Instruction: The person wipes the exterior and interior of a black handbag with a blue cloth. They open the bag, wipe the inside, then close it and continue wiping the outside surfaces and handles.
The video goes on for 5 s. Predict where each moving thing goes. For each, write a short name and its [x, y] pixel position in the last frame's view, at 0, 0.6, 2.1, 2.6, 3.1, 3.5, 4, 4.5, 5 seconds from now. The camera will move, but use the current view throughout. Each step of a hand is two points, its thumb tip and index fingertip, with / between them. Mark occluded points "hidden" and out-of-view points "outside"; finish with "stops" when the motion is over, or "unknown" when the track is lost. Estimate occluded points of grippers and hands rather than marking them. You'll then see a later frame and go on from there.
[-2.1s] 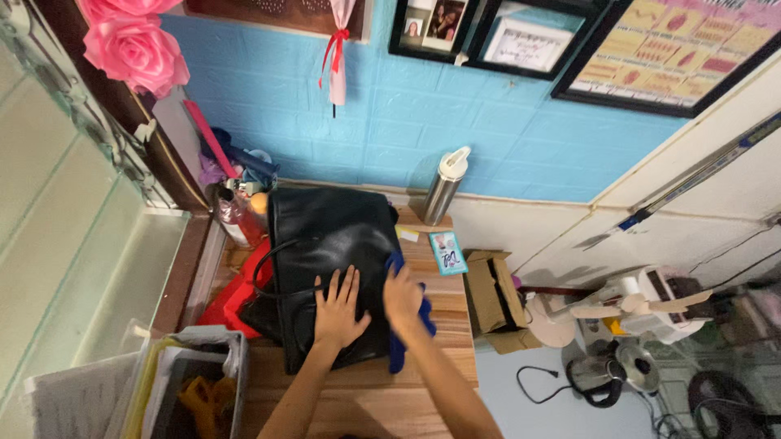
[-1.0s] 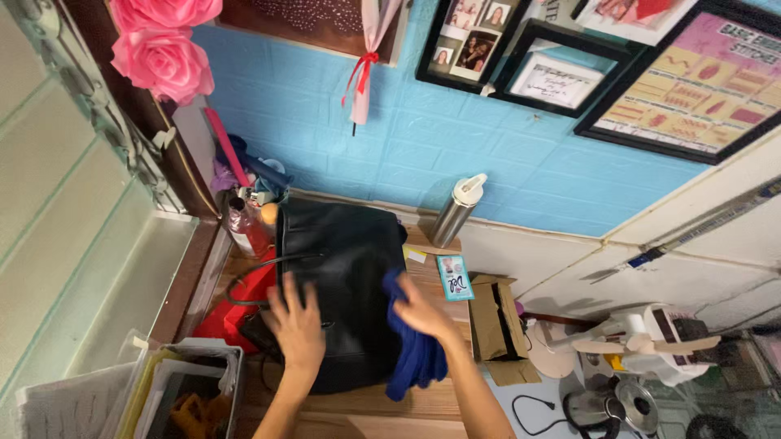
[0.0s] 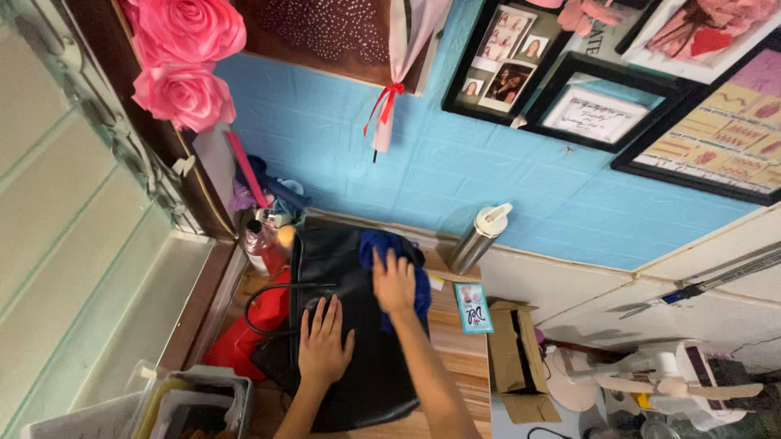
black leather handbag: [354, 323] [360, 305] [364, 296] [359, 321] [357, 306] [358, 297] [346, 302] [351, 304] [354, 323]
blue cloth: [394, 273] [397, 352] [401, 334] [394, 268] [431, 303] [381, 331] [332, 255] [373, 321] [407, 282]
left hand: [351, 330]/[336, 300] [354, 319]/[342, 288] [356, 311]/[348, 278] [347, 321]/[338, 299] [344, 313]/[333, 288] [345, 336]/[317, 300] [332, 330]/[305, 309] [338, 346]/[322, 316] [364, 311]/[360, 275]
right hand: [378, 268]/[378, 248] [360, 358]/[364, 326] [368, 364]/[374, 332] [368, 266]/[370, 249] [419, 315]/[432, 303] [355, 359]/[359, 334] [302, 263]/[302, 234] [354, 338]/[344, 313] [398, 293]/[400, 262]

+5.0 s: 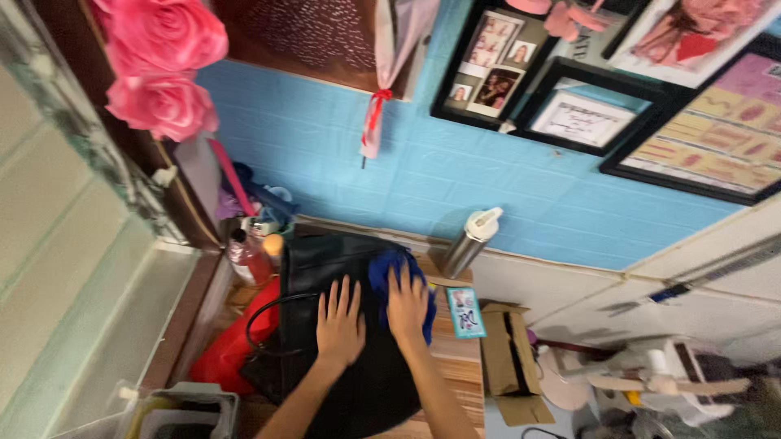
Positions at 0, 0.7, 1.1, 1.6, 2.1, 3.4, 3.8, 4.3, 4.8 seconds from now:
black leather handbag: [350, 332] [349, 339] [344, 339] [344, 348] [344, 332] [342, 346] [348, 361] [352, 364] [349, 368]
blue cloth: [402, 290] [395, 286] [426, 373] [416, 312] [424, 327] [376, 372] [413, 347] [421, 398] [415, 336]
left hand: [360, 320]/[356, 283] [368, 311]/[363, 285] [367, 313]/[362, 284] [370, 319]/[363, 291] [401, 302]/[401, 304] [377, 368]/[370, 349] [402, 331]/[392, 300] [402, 341]/[397, 310] [394, 347]/[391, 313]
right hand: [394, 301]/[394, 271] [385, 289]/[386, 265] [420, 377]/[440, 361] [400, 302]/[425, 289] [427, 361]/[435, 321] [362, 429]/[389, 376] [397, 341]/[414, 302] [421, 394]/[441, 364] [411, 341]/[432, 316]

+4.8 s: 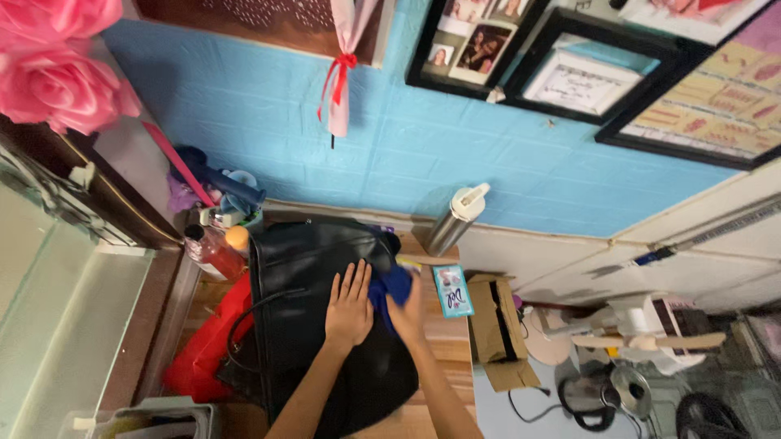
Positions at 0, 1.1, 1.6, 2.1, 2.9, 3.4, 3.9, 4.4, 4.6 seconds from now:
black leather handbag: [327, 323] [312, 294] [312, 307] [309, 307] [315, 315] [306, 320] [313, 302] [310, 300] [311, 316]
blue cloth: [392, 289] [405, 325] [338, 257] [359, 300] [351, 315] [339, 254] [354, 328] [348, 304] [344, 268]
left hand: [370, 300]/[366, 267] [346, 277]/[335, 256] [335, 294]/[335, 285] [334, 295]/[334, 276] [338, 305]/[341, 287] [332, 307]/[336, 295] [340, 288]/[339, 274] [331, 282]/[336, 271] [337, 301]/[340, 289]
right hand: [389, 294]/[408, 268] [386, 355]/[407, 306] [321, 271]/[313, 232] [369, 315]/[381, 293] [346, 323]/[359, 281] [356, 248]/[359, 233] [363, 341]/[373, 325] [330, 341]/[346, 298] [335, 276]/[345, 248]

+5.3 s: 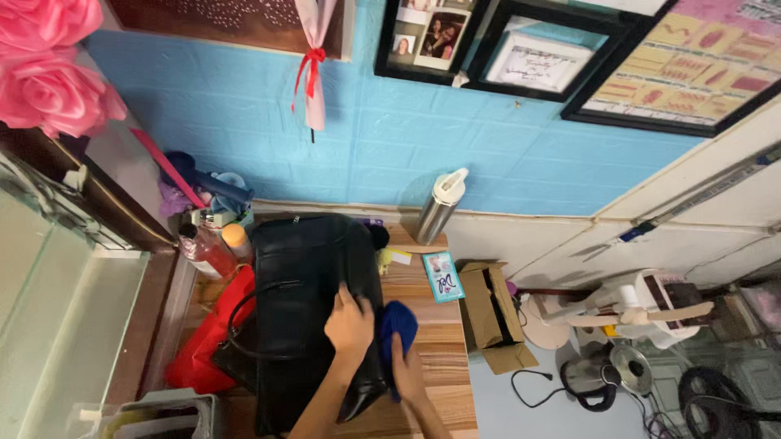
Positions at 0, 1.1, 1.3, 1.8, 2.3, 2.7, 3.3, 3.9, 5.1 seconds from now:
black leather handbag: [317, 317] [323, 317] [327, 321] [333, 317] [335, 317] [334, 315] [335, 311] [336, 323] [333, 307]
blue cloth: [397, 338] [350, 230] [370, 247] [421, 367] [366, 293] [375, 238] [438, 349] [375, 300] [368, 346]
left hand: [362, 298]/[341, 285] [336, 281]/[335, 274] [340, 281]/[341, 275] [352, 277]/[350, 269] [353, 287]/[352, 273] [348, 287]/[355, 280] [355, 271]/[355, 261] [360, 290]/[360, 277] [358, 274]/[361, 268]
right hand: [394, 341]/[392, 353] [339, 246]/[353, 221] [362, 257]/[377, 255] [416, 361]/[431, 356] [363, 318]/[370, 278] [366, 246]/[378, 243] [432, 352]/[449, 338] [367, 304]/[368, 273] [353, 379]/[377, 325]

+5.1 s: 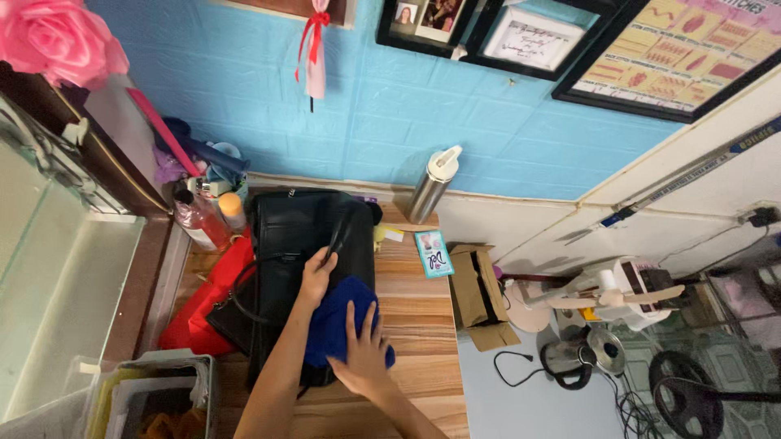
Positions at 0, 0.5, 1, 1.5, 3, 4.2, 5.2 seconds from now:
black leather handbag: [311, 287] [302, 313] [300, 307] [305, 300] [299, 278] [294, 288] [301, 294]
blue cloth: [345, 323] [338, 266] [352, 312] [366, 319] [362, 335] [337, 239] [345, 323]
left hand: [336, 255]/[340, 248] [322, 274]/[327, 261] [325, 277]/[332, 271] [328, 266]/[333, 260] [322, 265]/[326, 259] [319, 268]/[324, 256] [332, 254]/[333, 242]
right hand: [329, 355]/[354, 302] [342, 256]/[338, 217] [340, 325]/[357, 306] [358, 339]/[375, 312] [358, 338]/[368, 302] [330, 252]/[350, 235] [328, 327]/[352, 285]

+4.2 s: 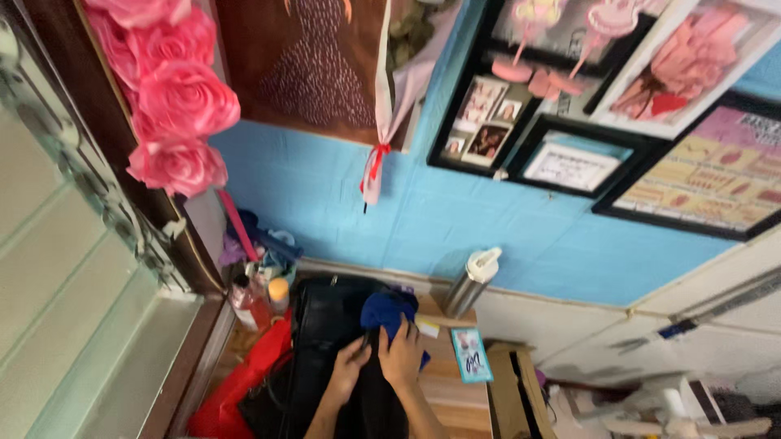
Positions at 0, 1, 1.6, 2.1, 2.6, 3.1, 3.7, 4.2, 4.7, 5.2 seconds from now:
black leather handbag: [347, 363] [351, 370] [347, 377] [349, 367] [344, 380] [341, 388] [348, 373] [343, 377] [344, 382] [340, 361]
blue cloth: [390, 317] [394, 409] [394, 333] outside [396, 419] [391, 336] outside [407, 415] [408, 355] [412, 401]
left hand: [373, 345]/[377, 333] [384, 331]/[385, 319] [372, 339]/[377, 327] [373, 333]/[377, 323] [374, 342]/[378, 330] [370, 346]/[375, 332] [375, 336]/[378, 325] [372, 340]/[377, 327] [373, 347]/[378, 334] [390, 346]/[362, 333]
right hand: [383, 330]/[404, 315] [377, 411]/[404, 368] [388, 345]/[409, 329] [428, 432]/[445, 412] [374, 410]/[404, 372] [375, 339]/[399, 313] [421, 433]/[429, 413] [379, 390]/[395, 355] [390, 351]/[410, 330] [409, 374]/[413, 374]

